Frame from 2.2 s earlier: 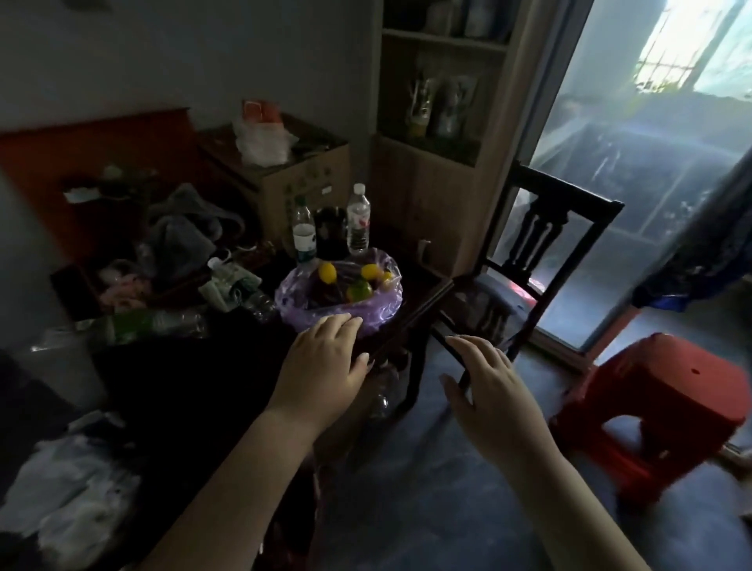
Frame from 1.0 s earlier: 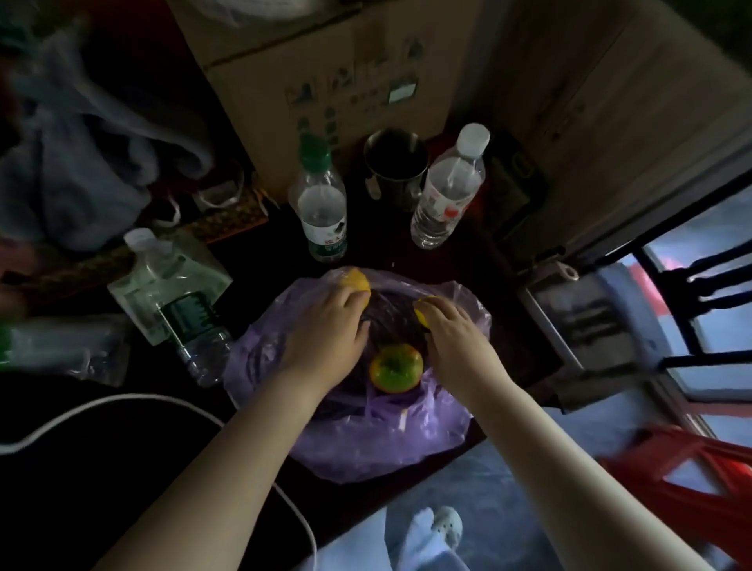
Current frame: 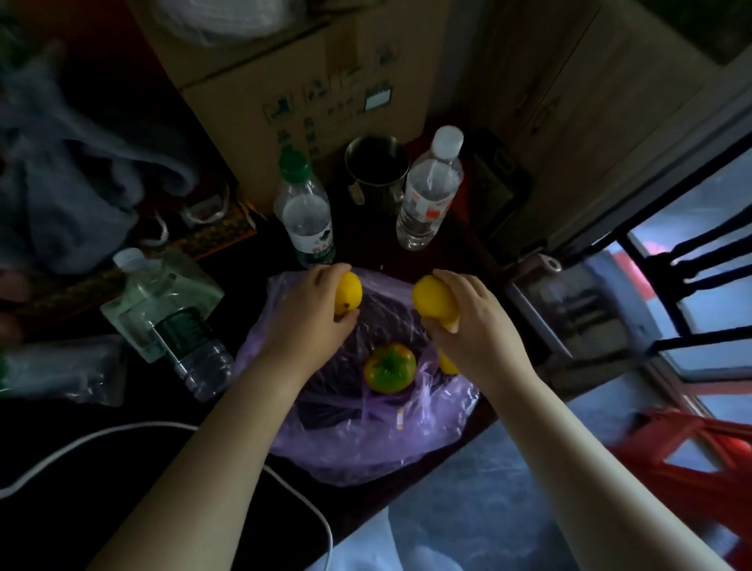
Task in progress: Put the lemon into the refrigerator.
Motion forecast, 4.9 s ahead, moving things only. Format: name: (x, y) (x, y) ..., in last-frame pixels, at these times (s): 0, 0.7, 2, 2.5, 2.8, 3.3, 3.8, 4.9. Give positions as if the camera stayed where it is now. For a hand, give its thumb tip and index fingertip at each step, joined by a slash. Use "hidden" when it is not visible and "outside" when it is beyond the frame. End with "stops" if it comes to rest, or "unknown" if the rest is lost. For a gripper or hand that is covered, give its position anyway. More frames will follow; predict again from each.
yellow lemon: (435, 298) outside hidden hidden hidden hidden hidden hidden
right hand: (424, 317)/(434, 267) outside unknown

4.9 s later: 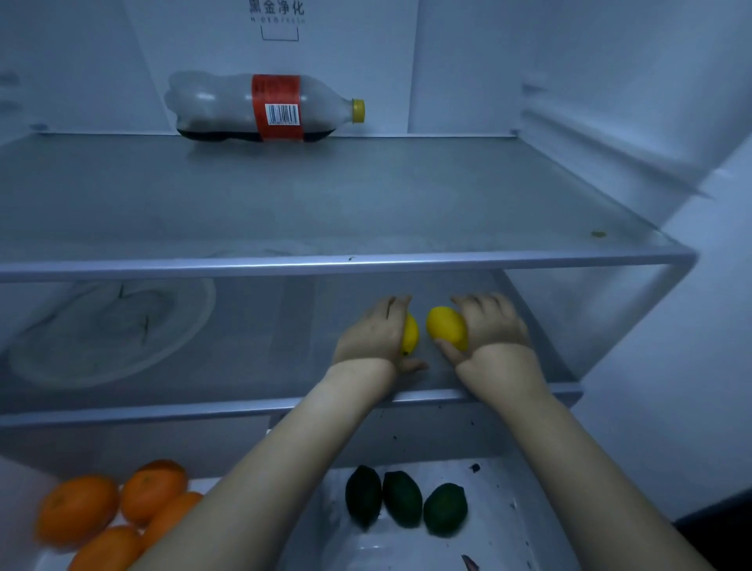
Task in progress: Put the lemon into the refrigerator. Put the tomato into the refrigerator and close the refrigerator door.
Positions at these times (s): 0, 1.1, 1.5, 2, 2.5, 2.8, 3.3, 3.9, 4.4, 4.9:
yellow lemon: (407, 333) (394, 346) stops

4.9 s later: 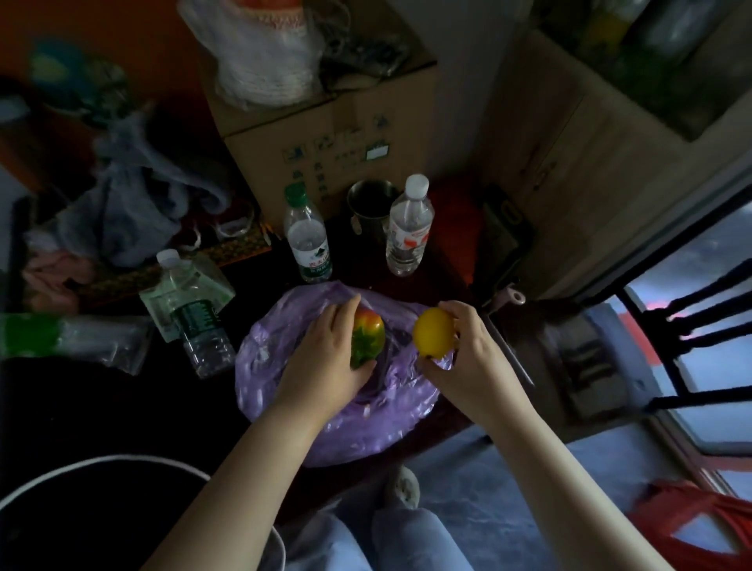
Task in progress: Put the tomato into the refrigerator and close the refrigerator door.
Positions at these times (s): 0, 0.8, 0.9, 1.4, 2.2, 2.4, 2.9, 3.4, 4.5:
red and green tomato: (364, 336) outside hidden hidden hidden hidden hidden hidden hidden
left hand: (377, 357)/(357, 290) outside unknown

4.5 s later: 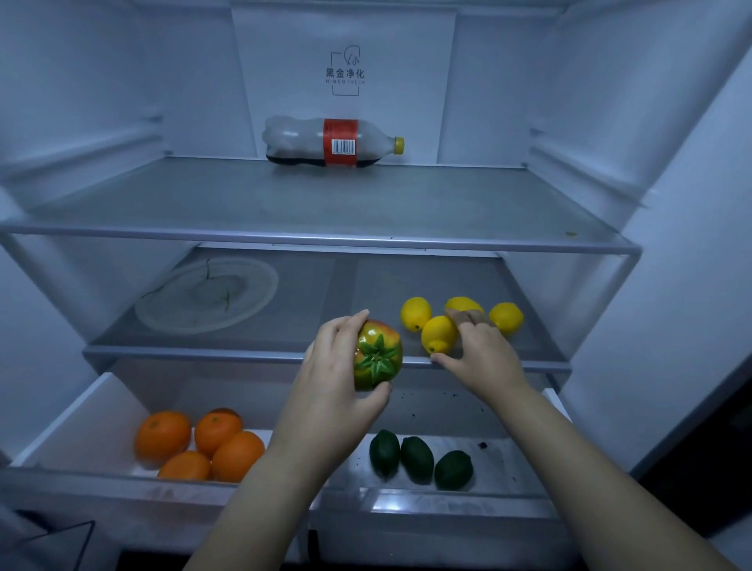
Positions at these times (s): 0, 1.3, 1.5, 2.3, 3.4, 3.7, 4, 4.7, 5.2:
red and green tomato: (375, 354) (506, 320) (546, 290) outside outside outside outside outside outside
left hand: (393, 378)/(377, 305) (497, 300)/(473, 230) (455, 258)/(432, 233) (455, 218)/(412, 247) (460, 213)/(419, 230) (460, 215)/(419, 232) (474, 212)/(420, 239) (463, 223)/(440, 233) (444, 271)/(433, 237)
right hand: (432, 352)/(450, 306) (489, 357)/(519, 278) (528, 332)/(569, 246) (571, 64)/outside outside outside outside (579, 6)/outside (478, 279)/(491, 234)

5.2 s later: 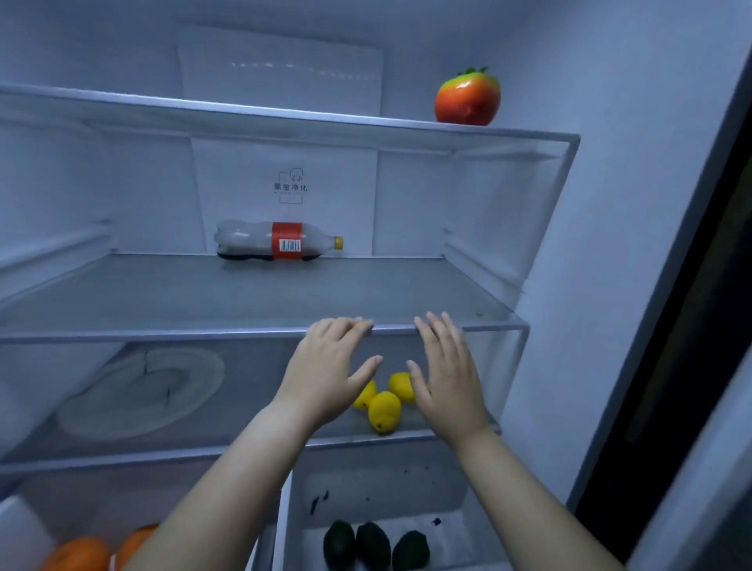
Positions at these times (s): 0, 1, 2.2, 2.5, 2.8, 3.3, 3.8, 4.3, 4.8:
clear crisper drawer with limes: (388, 524) (388, 524) (406, 561) (404, 542) (399, 523) (390, 492) stops
clear crisper drawer with oranges: (117, 524) (117, 524) (117, 524) (117, 524) (117, 524) (117, 524) (117, 524) (117, 524) outside
left hand: (381, 355)/(371, 325) (349, 562)/(337, 534) outside/(337, 550) outside/(337, 524) (365, 550)/(335, 494) (363, 499)/(335, 455) (362, 493)/(332, 454) (314, 560)/(291, 502) outside
right hand: (411, 358)/(418, 320) (424, 550)/(426, 522) outside/(443, 544) outside/(440, 515) (433, 557)/(430, 488) (414, 515)/(417, 452) (405, 518)/(412, 447) (354, 562)/(351, 494) outside

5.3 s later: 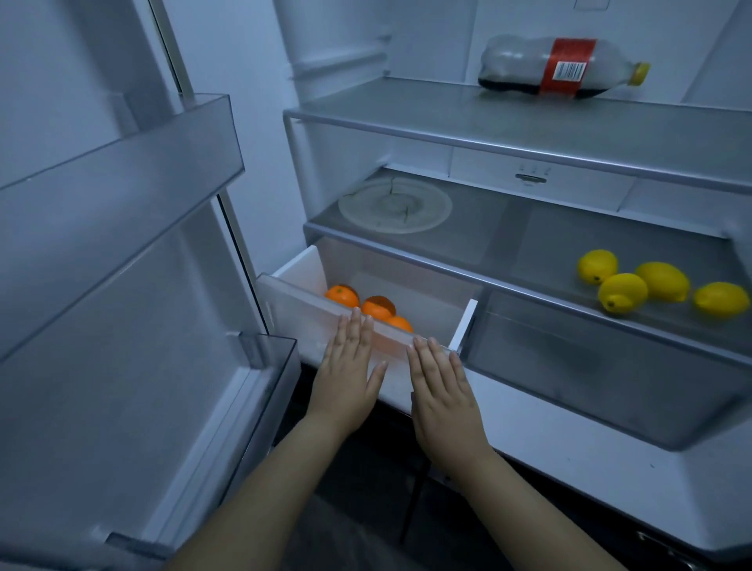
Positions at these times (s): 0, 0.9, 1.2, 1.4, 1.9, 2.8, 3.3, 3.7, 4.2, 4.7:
clear crisper drawer with oranges: (364, 330) (384, 294) (386, 293) (385, 291) (383, 289) (379, 339) (379, 339) (379, 339) (379, 339) hidden
dark refrigerator door: (112, 306) (112, 306) (112, 306) (112, 306) (112, 306) (112, 306) (112, 306) (95, 307) (219, 313) (272, 257)
left hand: (381, 360)/(363, 315) (417, 305)/(398, 264) (416, 307)/(399, 266) (418, 302)/(403, 262) (423, 304)/(405, 265) outside/(238, 523) outside outside outside/(41, 535) (225, 501)/(192, 423)
right hand: (424, 396)/(416, 347) (453, 342)/(448, 289) (468, 347)/(461, 293) (472, 345)/(465, 292) (458, 349)/(463, 303) outside/(376, 492) outside/(151, 550) outside/(186, 531) outside/(212, 552) (287, 567)/(331, 485)

